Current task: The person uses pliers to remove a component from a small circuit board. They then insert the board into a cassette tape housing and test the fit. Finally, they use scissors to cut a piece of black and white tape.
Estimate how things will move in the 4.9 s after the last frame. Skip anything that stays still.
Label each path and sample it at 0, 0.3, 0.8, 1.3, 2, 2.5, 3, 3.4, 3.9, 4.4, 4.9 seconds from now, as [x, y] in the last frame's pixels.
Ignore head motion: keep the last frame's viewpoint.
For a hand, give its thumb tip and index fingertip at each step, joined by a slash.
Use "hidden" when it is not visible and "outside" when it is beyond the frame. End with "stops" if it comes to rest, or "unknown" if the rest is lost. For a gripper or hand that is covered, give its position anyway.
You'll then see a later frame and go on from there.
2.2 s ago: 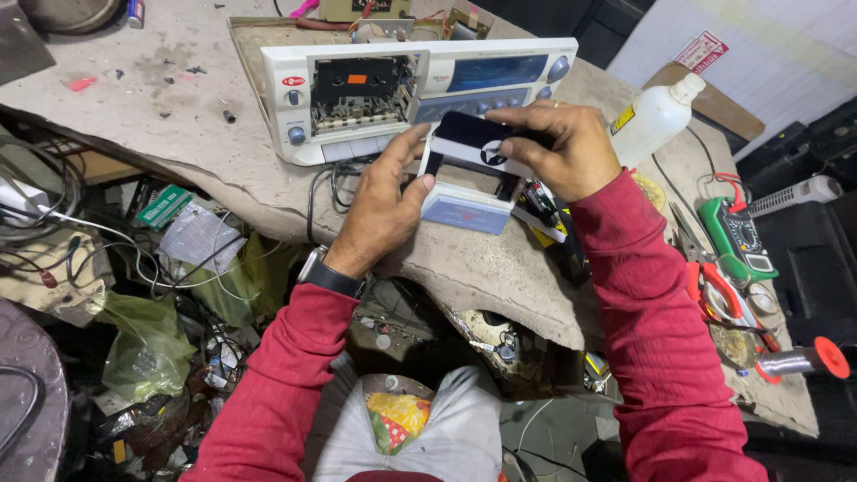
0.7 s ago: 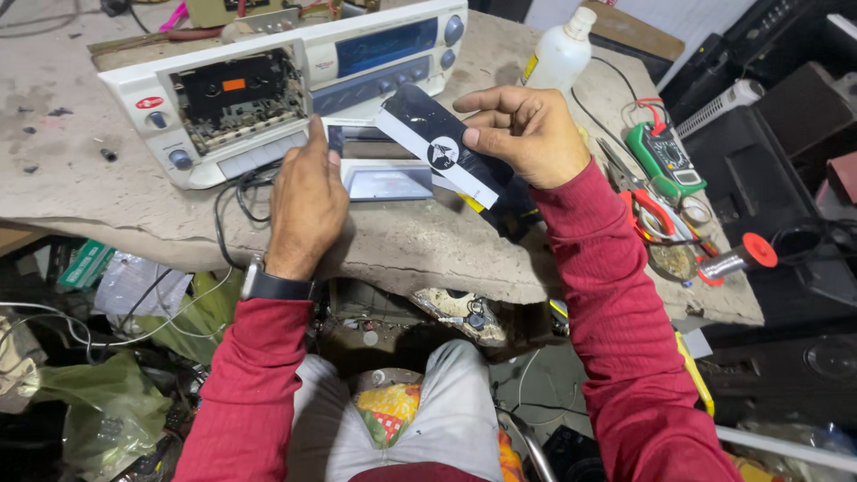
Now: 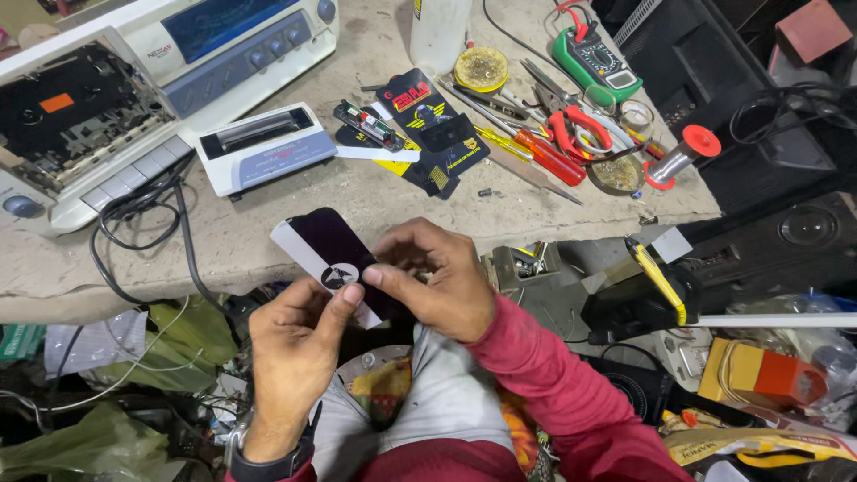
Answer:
black and white tape piece with logo: [335, 268] [310, 282] [258, 343] [206, 416] [258, 367] [277, 321] [268, 341] [282, 326] [331, 327] stops
grey-handled scissors: [576, 114] [576, 114] [576, 114] [576, 114] [576, 114] [502, 229] [425, 349] [360, 450] [335, 450] [324, 460] [326, 455]
left hand: [355, 287]/[356, 285] [327, 309]/[328, 301] [276, 351]/[269, 344] [197, 408]/[201, 404] [264, 379]/[254, 360] [289, 344]/[290, 329] [279, 365]/[279, 351] [290, 353]/[290, 342] [337, 353]/[337, 342] stops
right hand: [376, 273]/[382, 248] [579, 105]/[587, 98] [540, 130]/[537, 119] [616, 60]/[624, 59] [585, 144]/[592, 95] [547, 139]/[564, 109] unknown

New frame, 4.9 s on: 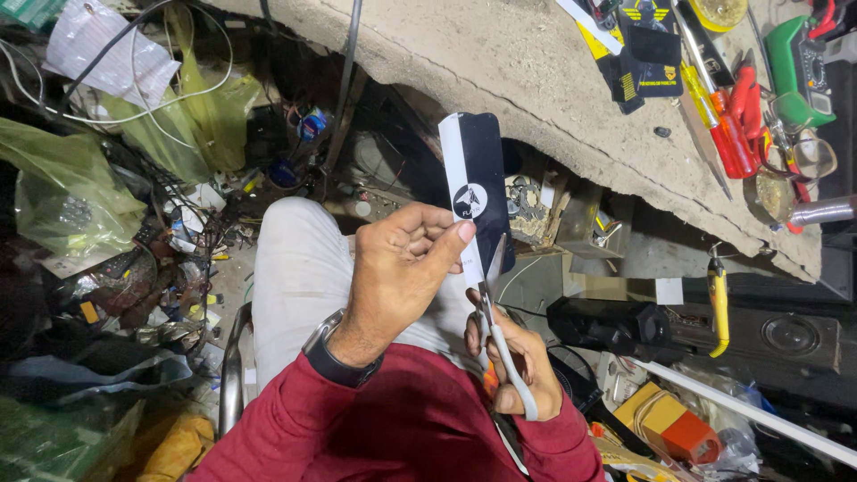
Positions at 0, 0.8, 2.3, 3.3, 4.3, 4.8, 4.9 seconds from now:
black and white tape piece with logo: [475, 198] [472, 195] [498, 230] [492, 227] [481, 241] stops
left hand: [468, 228]/[464, 226] [459, 226]/[462, 225] [479, 251]/[475, 256] [480, 249]/[476, 251] [468, 235]/[469, 250] [462, 229]/[470, 239] [461, 231]/[470, 238]
right hand: [507, 404]/[470, 297] [475, 396]/[467, 311] [482, 384]/[467, 332] [474, 374]/[470, 316] [483, 376]/[470, 296] [481, 373]/[471, 296] [482, 373]/[474, 303]

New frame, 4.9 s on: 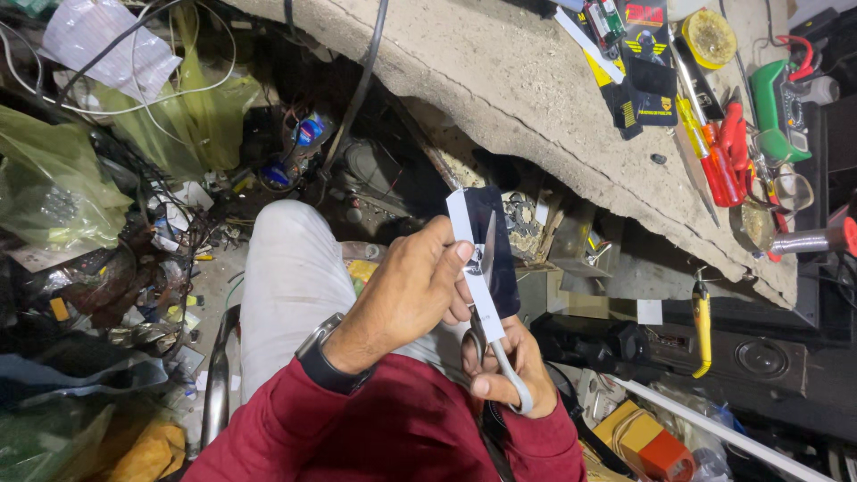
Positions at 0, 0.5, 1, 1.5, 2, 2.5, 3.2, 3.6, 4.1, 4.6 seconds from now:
black and white tape piece with logo: [482, 260] [484, 268] [484, 275] [484, 272] [483, 273] [484, 272] [473, 287] [488, 305] stops
left hand: [466, 244]/[473, 252] [471, 245]/[465, 249] [474, 254]/[461, 269] [475, 256]/[469, 269] [475, 256]/[470, 270] [475, 255]/[476, 270] [467, 245]/[465, 258] [482, 261]/[478, 277] stops
right hand: [479, 385]/[470, 317] [478, 391]/[470, 327] [501, 402]/[474, 343] [490, 385]/[475, 289] [471, 384]/[475, 301] [459, 383]/[469, 311] [471, 401]/[471, 316] [498, 389]/[479, 292] [497, 391]/[480, 296] [475, 393]/[480, 305]

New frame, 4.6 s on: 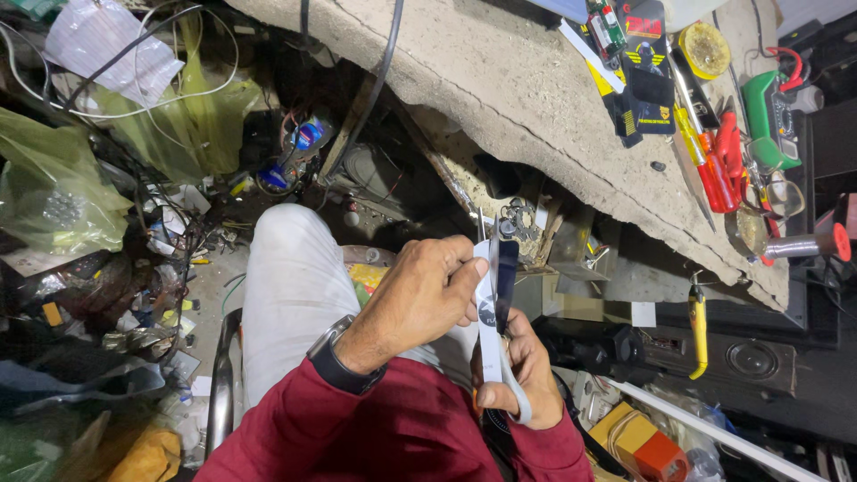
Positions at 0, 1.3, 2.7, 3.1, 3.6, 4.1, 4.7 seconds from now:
white and blue cassette door: [560, 7] [560, 7] [560, 7] outside outside [559, 2] outside
black and white tape piece with logo: [489, 311] [732, 164] outside outside outside outside outside
grey-handled scissors: [498, 341] [721, 204] hidden [791, 182] stops
black tape offcut: hidden [827, 185] [740, 144] stops
left hand: [484, 263]/[478, 281] [760, 102]/[733, 125] outside outside outside outside outside
right hand: [481, 394]/[482, 306] [720, 240]/[740, 194] [793, 30]/[775, 6] outside outside outside outside

